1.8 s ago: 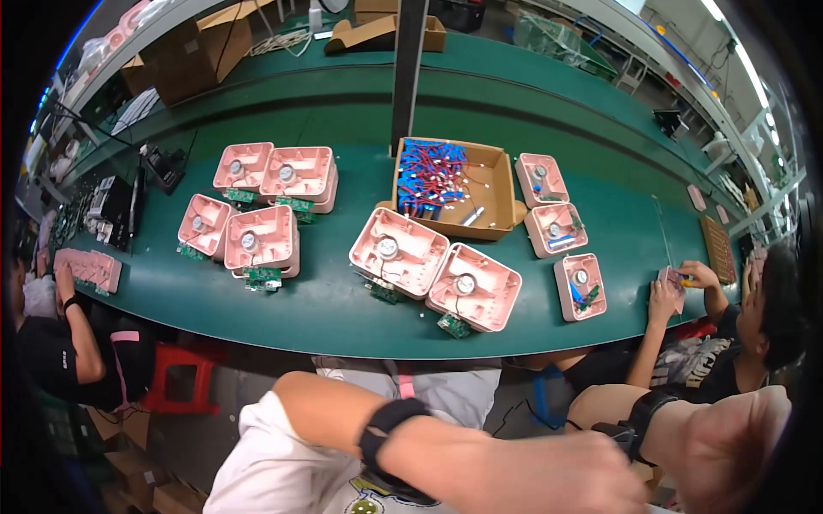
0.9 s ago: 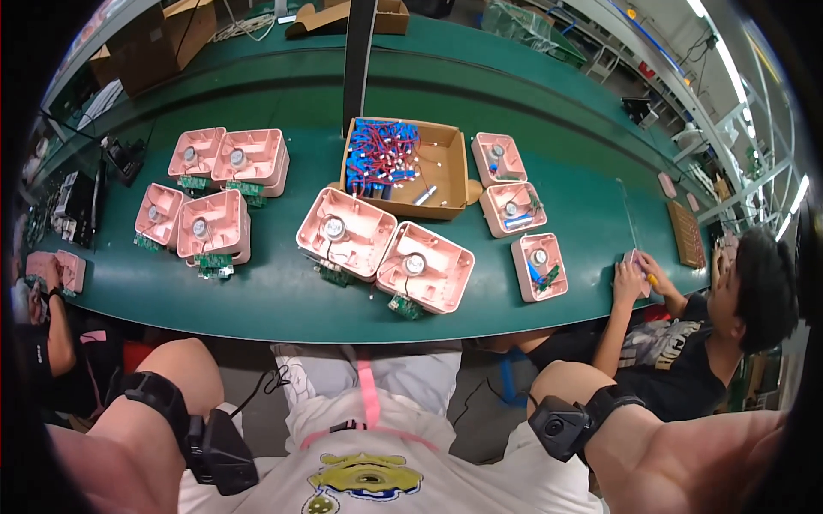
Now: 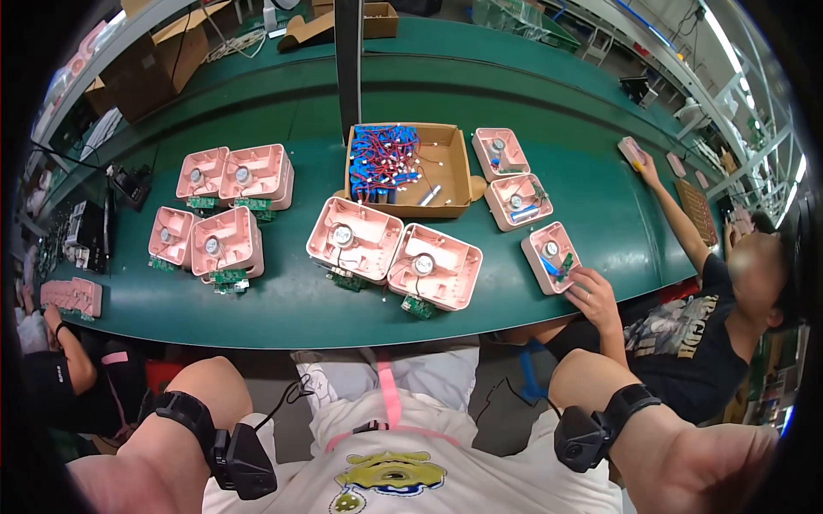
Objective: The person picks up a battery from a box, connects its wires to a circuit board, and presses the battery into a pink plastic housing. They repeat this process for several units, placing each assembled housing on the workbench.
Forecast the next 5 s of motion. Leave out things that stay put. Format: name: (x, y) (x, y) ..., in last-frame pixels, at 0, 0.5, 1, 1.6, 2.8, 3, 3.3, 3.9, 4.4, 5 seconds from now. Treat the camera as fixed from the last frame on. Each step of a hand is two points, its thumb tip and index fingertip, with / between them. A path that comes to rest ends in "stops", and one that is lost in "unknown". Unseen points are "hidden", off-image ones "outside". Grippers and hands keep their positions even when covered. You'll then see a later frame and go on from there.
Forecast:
blue battery with wires: (430, 195) (430, 195) (430, 195) (430, 195) (430, 195) (430, 195) (430, 195) (438, 196) (458, 194) (468, 223)
left hand: (116, 498)/(104, 478) (337, 318)/(335, 307) (426, 310)/(414, 307) (408, 281)/(399, 279) (412, 291)/(408, 275) (413, 290)/(407, 272) (410, 287)/(405, 271) (409, 290)/(403, 274) (407, 286)/(399, 275) (406, 276)/(400, 270)

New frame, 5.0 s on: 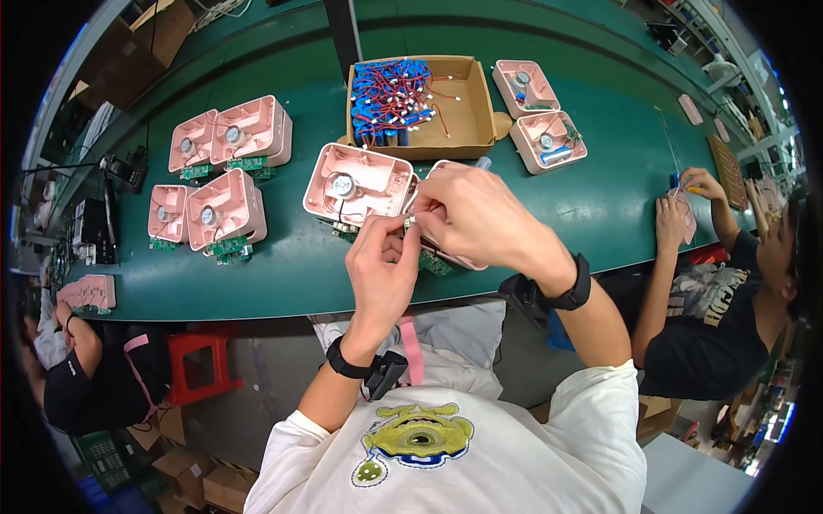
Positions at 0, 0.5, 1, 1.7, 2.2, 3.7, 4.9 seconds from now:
pink plastic housing with speaker: (450, 212) (450, 212) (450, 212) (460, 223) (475, 228) (593, 215) (661, 191)
pink plastic housing with speaker: hidden hidden hidden (461, 276) (461, 276) (461, 224) (466, 235)
blue battery with wires: (482, 164) (482, 180) (471, 207) (476, 228) (434, 185) (585, 202) (588, 202)
green circuit board: (424, 251) (413, 231) (421, 245) (427, 241) (430, 242) hidden hidden
green circuit board: hidden hidden hidden hidden hidden (439, 261) (413, 237)
left hand: (414, 230)/(407, 223) (416, 232)/(410, 223) (412, 223)/(407, 211) (420, 230)/(412, 215) (435, 264)/(417, 224) (458, 261)/(428, 251) (421, 245)/(410, 229)
right hand: (429, 216)/(432, 210) (431, 223)/(431, 223) (489, 205)/(473, 183) (482, 240)/(489, 226) (460, 178)/(443, 162) (578, 207)/(603, 186) (492, 202)/(482, 204)

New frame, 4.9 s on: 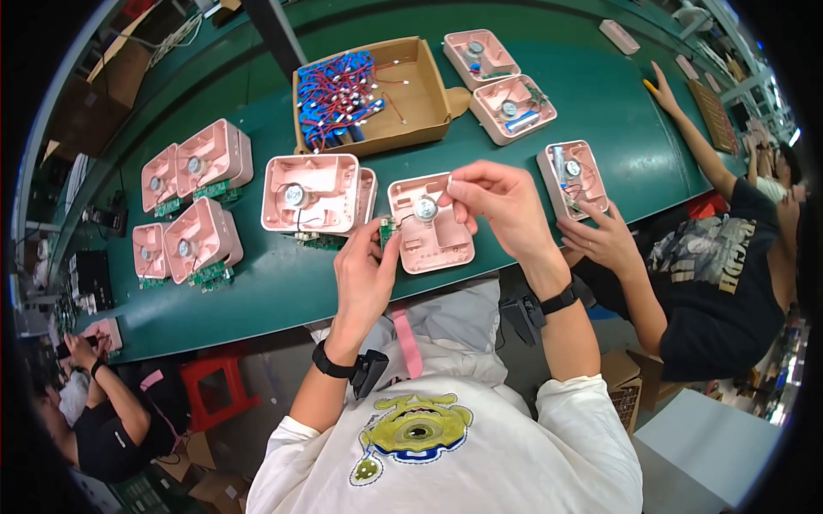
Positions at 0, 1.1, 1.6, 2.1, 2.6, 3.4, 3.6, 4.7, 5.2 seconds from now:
blue battery with wires: hidden hidden hidden hidden (378, 71) (445, 187) (446, 214) hidden (458, 208)
green circuit board: (386, 233) (401, 237) (395, 238) (397, 237) (401, 240) (394, 229) (393, 229) (406, 230) (430, 254)
left hand: (395, 239)/(382, 225) (404, 243)/(396, 226) (403, 239)/(396, 222) (406, 240)/(397, 222) (409, 240)/(400, 225) (403, 233)/(390, 222) (405, 232)/(392, 222) (410, 234)/(404, 215) (424, 255)/(412, 230)
right hand: (454, 185)/(444, 188) (421, 225)/(424, 223) (421, 174)/(423, 164) (361, 92)/(355, 92) (411, 37)/(401, 37) (448, 155)/(444, 159) (430, 192)/(435, 195) (425, 219)/(427, 217) (468, 217)/(456, 197)

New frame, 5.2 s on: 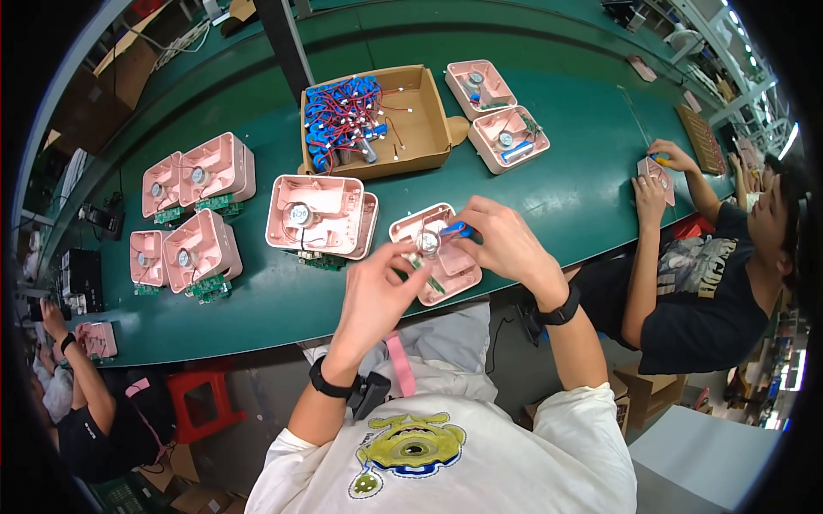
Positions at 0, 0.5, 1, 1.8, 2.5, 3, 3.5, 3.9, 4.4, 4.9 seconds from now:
pink plastic housing with speaker: (436, 253) (428, 255) (428, 225) (573, 191) stops
pink plastic housing with speaker: (314, 213) (314, 213) (314, 213) (314, 213) (312, 211) (311, 214) (412, 270) (449, 260) stops
blue battery with wires: (455, 231) (415, 249) (424, 250) (572, 195) stops
green circuit board: (427, 275) (443, 284) hidden hidden hidden hidden hidden hidden hidden hidden
green circuit board: (318, 258) (318, 258) (318, 258) (318, 258) (319, 260) (319, 262) (385, 299) (396, 281) (408, 262) (415, 249)
left hand: (421, 275)/(410, 251) (439, 304)/(428, 272) (435, 314)/(436, 294) outside (307, 268)/(295, 246) (317, 256)/(315, 238) (382, 308)/(392, 297) (408, 282)/(425, 270) (409, 263)/(407, 249) (416, 256)/(412, 243)
right hand: (463, 240)/(453, 221) (432, 251)/(415, 239) (425, 258)/(438, 209) (477, 205)/(480, 170) (325, 304)/(304, 287) (361, 476)/(307, 470) (430, 255)/(406, 238) (471, 244)/(465, 239) (475, 223)/(461, 224) (450, 245)/(446, 245)

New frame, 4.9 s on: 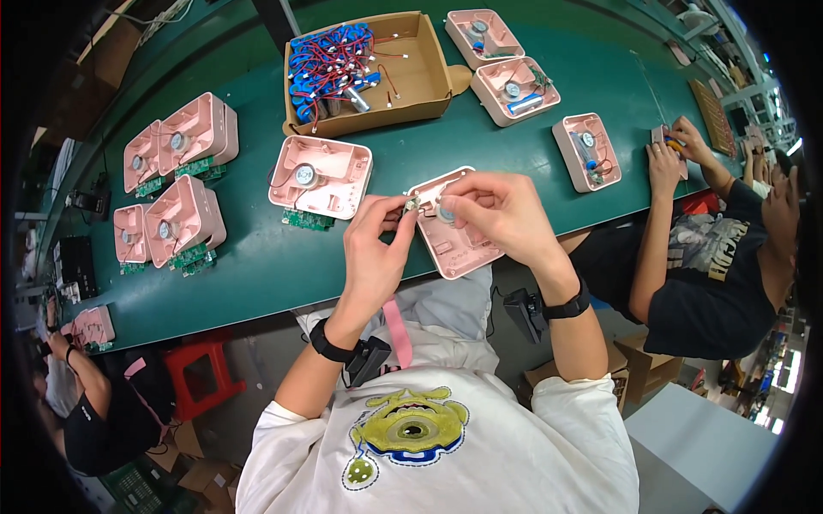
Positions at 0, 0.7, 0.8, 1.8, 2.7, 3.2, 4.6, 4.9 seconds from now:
blue battery with wires: hidden hidden hidden hidden (446, 200) (453, 235) (439, 233) (444, 230)
green circuit board: (410, 207) (415, 210) (415, 211) (406, 208) (403, 203) (414, 203) (432, 218) (417, 219)
left hand: (411, 215)/(407, 200) (415, 220)/(411, 201) (415, 220)/(411, 202) (415, 215)/(407, 199) (411, 209)/(404, 197) (418, 209)/(411, 198) (425, 223)/(431, 207) (421, 219)/(423, 199)
right hand: (449, 202)/(445, 202) (433, 208)/(437, 206) (433, 208)/(436, 206) (415, 95)/(401, 86) (471, 134)/(458, 136) (458, 208)/(460, 208) (457, 217)/(456, 214) (454, 227)/(459, 207)

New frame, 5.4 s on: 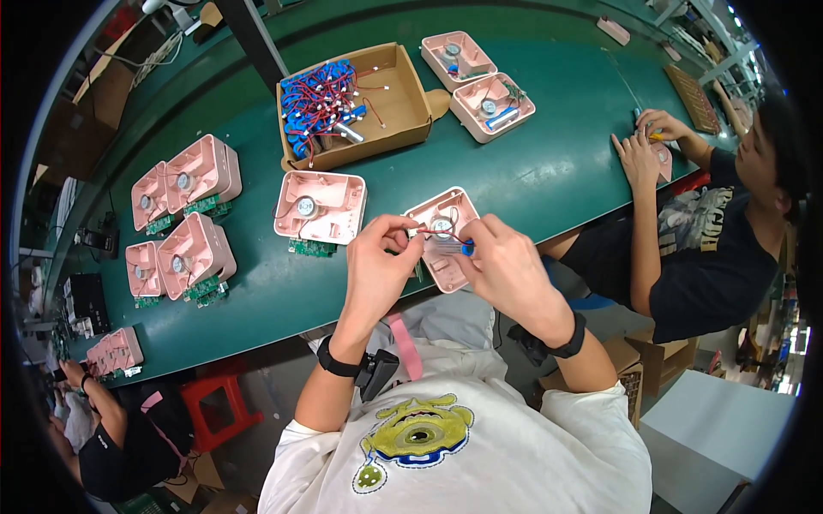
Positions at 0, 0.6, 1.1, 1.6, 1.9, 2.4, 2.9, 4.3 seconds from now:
pink plastic housing with speaker: (446, 239) (443, 241) (452, 234) (452, 209) (449, 205) (450, 206) (461, 197) (563, 143)
pink plastic housing with speaker: (319, 207) (319, 207) (319, 207) (319, 207) (319, 207) (319, 207) (319, 207) (369, 240)
blue battery with wires: (450, 247) (423, 235) (443, 222) (437, 205) (437, 205) (431, 206) (453, 210) (562, 145)
green circuit board: (414, 251) (444, 269) (448, 262) (444, 242) (437, 232) (448, 237) (476, 236) hidden
green circuit board: (311, 247) (311, 247) (311, 247) (311, 247) (311, 247) (311, 247) (311, 247) (334, 248)
left hand: (421, 241)/(416, 230) (460, 290)/(440, 261) (450, 285)/(437, 254) (443, 263)/(429, 232) (439, 261)/(420, 217) (438, 257)/(448, 199) (449, 268)/(451, 213) (334, 233)/(326, 220)
right hand: (460, 258)/(464, 235) (447, 245)/(445, 230) (455, 242)/(453, 231) (461, 240)/(458, 220) (453, 246)/(447, 234) (479, 250)/(470, 243) (469, 237)/(486, 199) (379, 182)/(367, 187)

